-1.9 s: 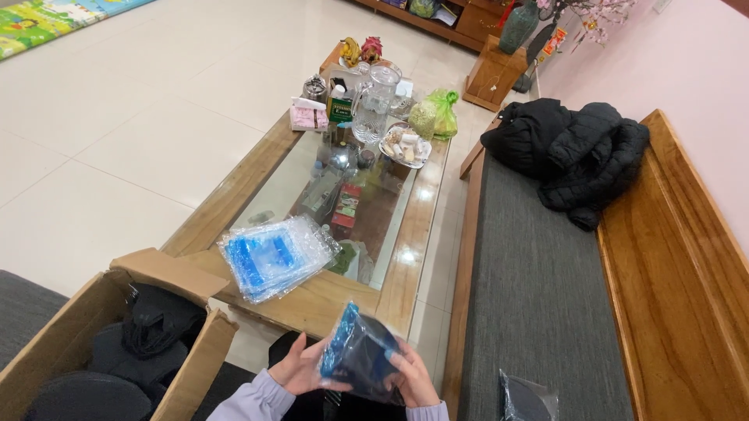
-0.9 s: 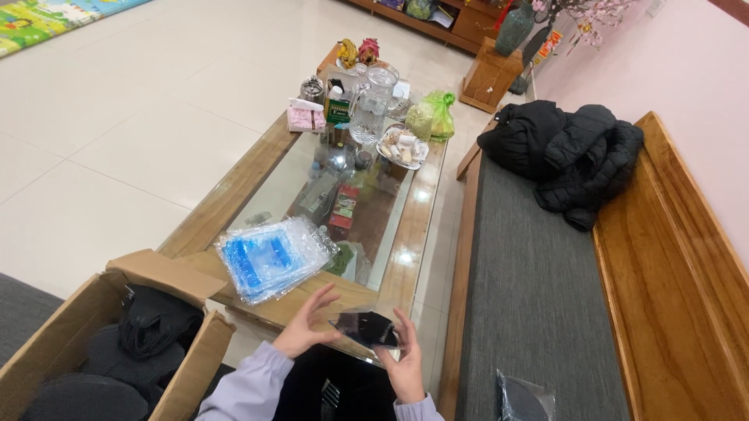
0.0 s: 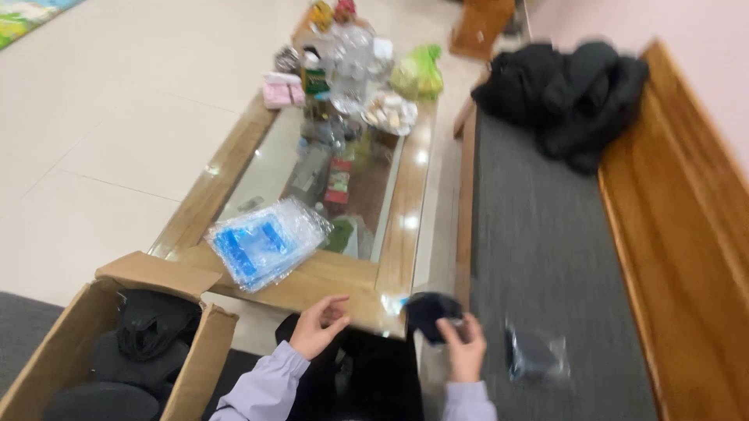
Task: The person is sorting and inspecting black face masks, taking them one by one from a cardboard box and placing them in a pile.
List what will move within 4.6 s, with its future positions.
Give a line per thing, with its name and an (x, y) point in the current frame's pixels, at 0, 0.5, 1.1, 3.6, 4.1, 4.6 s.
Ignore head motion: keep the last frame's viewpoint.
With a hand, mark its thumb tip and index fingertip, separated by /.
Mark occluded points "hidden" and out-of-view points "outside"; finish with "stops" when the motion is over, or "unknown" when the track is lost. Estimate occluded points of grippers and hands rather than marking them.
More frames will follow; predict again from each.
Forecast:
clear and blue plastic packet of black masks: (431, 317) outside (550, 420) (535, 417) stops
left hand: (348, 319)/(349, 299) (327, 348)/(331, 346) (323, 355)/(327, 351) unknown
right hand: (442, 322)/(462, 313) outside outside unknown

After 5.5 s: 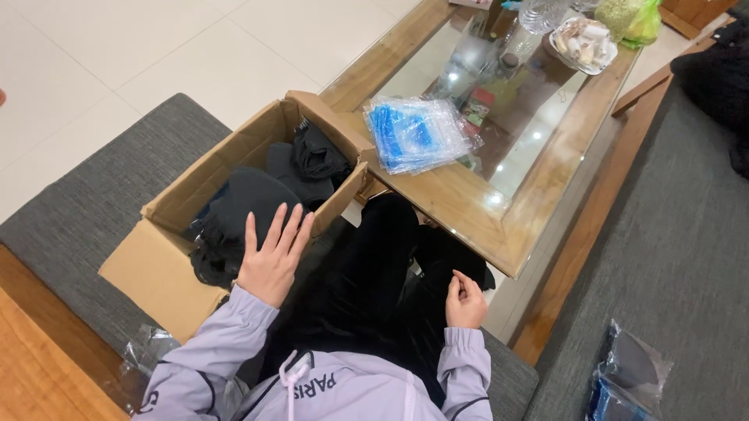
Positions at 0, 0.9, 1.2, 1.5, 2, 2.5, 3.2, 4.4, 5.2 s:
bundle of black face masks: (243, 216) (261, 226) (270, 230) (366, 229) (479, 222) (471, 216) (472, 209) (421, 229) (417, 227)
black face mask: hidden hidden hidden hidden hidden hidden hidden (447, 225) (495, 228)
left hand: (287, 240)/(312, 214) (270, 221)/(234, 172) (275, 235)/(258, 194) (338, 255)/(362, 217) (486, 233)/(504, 211) (467, 224)/(484, 195) (453, 231)/(446, 207) (429, 241)/(429, 236) (428, 251)/(423, 235)
right hand: (456, 279)/(455, 271) (456, 284)/(454, 277) (451, 284)/(451, 277) (452, 284)/(449, 276) (476, 240)/(493, 218) (470, 232)/(483, 216) (475, 226)/(494, 213) (448, 245)/(448, 239) (503, 244)/(507, 247)

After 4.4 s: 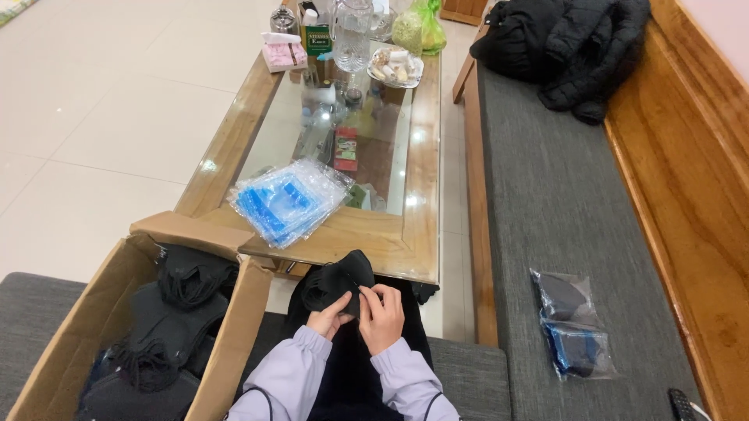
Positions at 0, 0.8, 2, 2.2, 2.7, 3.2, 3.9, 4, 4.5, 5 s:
bundle of black face masks: (337, 288) (336, 286) (341, 288) (343, 287) (340, 291) (332, 288) (337, 287) (339, 287) (339, 289) (353, 285)
black face mask: (355, 275) (402, 250) (409, 251) (409, 251) (409, 251) (409, 251) hidden hidden hidden hidden
black face mask: hidden hidden hidden hidden hidden (349, 276) (410, 241) (412, 247) stops
left hand: (351, 294)/(350, 288) (354, 304)/(344, 290) (357, 305)/(344, 290) (356, 303)/(356, 292) (356, 305)/(352, 286) (350, 298)/(350, 293) (354, 301)/(342, 287) (355, 301)/(344, 288) (356, 301)/(344, 286) (367, 301)/(349, 281)
right hand: (365, 293)/(362, 287) (417, 259)/(422, 259) (395, 277)/(399, 264) (364, 285)/(373, 262) (359, 276)/(357, 258) (358, 296)/(360, 289) (418, 264)/(419, 262) (422, 268)/(424, 267) (429, 269)/(442, 266) (418, 265)/(426, 258)

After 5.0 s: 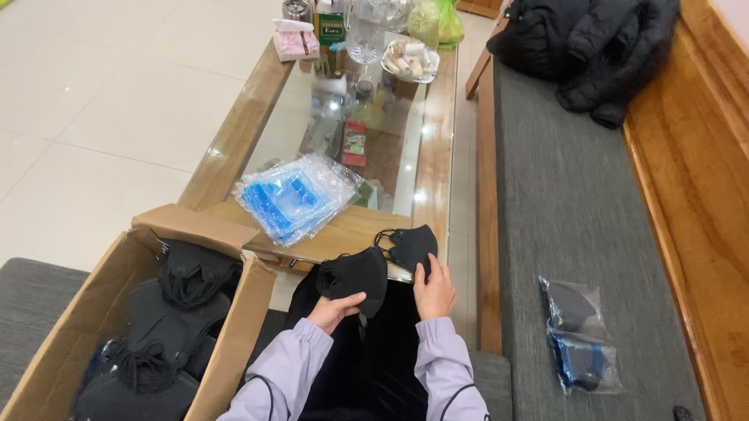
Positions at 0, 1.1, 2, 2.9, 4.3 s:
black face mask: hidden hidden (361, 271) (409, 247) (413, 248)
left hand: (367, 297)/(349, 275) (359, 293)/(358, 275) (364, 293)/(353, 276) (354, 293)/(341, 275) (353, 290)/(339, 276)
right hand: (421, 264)/(428, 256) (366, 271)/(375, 244) (366, 277)/(363, 271) (422, 261)/(429, 259) (396, 264)/(403, 241)

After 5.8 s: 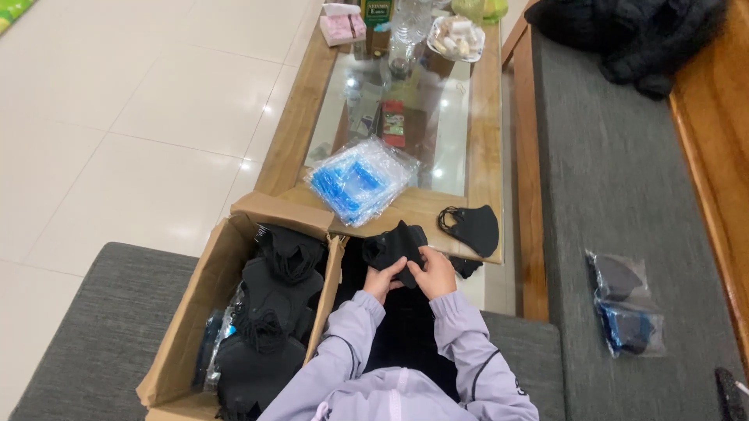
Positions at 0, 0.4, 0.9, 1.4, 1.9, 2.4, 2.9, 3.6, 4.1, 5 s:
bundle of black face masks: (391, 249) (398, 253) (401, 252) (404, 254) (410, 250) (417, 252) (419, 253) (415, 251) (407, 253) (413, 250)
black face mask: (406, 242) (417, 249) (473, 219) (481, 218) (496, 217) (496, 217) (496, 217) (496, 217) hidden hidden
black face mask: hidden hidden hidden hidden hidden hidden hidden (436, 239) (486, 218) (497, 218)
left hand: (410, 257)/(391, 250) (421, 267)/(397, 251) (416, 263)/(392, 247) (420, 264)/(394, 249) (419, 257)/(413, 246) (426, 257)/(420, 246) (428, 260)/(421, 248) (428, 264)/(420, 248) (422, 267)/(404, 249) (425, 264)/(416, 248)
right hand: (409, 262)/(418, 250) (424, 260)/(427, 253) (477, 226)/(482, 225) (484, 230)/(498, 220) (489, 237)/(487, 229) (458, 253)/(456, 239) (441, 235)/(437, 219) (442, 257)/(442, 251) (494, 234)/(498, 231) (478, 240)/(485, 220)

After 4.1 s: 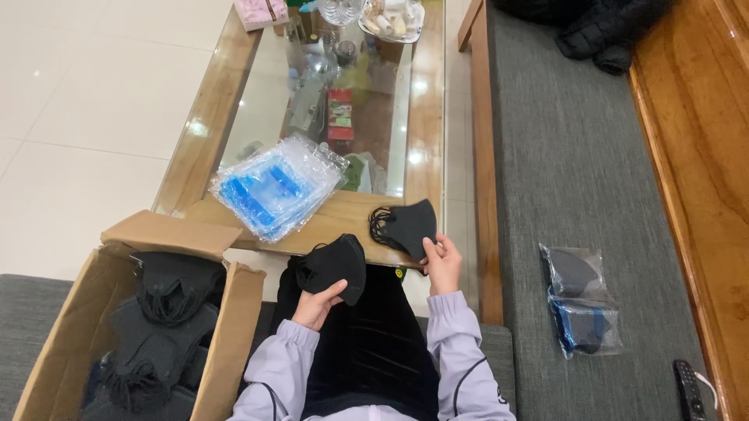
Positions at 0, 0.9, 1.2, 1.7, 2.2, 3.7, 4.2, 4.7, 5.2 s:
black face mask: hidden hidden hidden hidden hidden (359, 262) (414, 230) stops
right hand: (425, 241)/(432, 236) (403, 252)/(410, 228) (406, 251)/(414, 227) (389, 255)/(396, 230) (351, 272)/(364, 242) (381, 267)/(384, 259) (432, 244)/(436, 240) (432, 244)/(438, 234) (419, 250)/(418, 240)

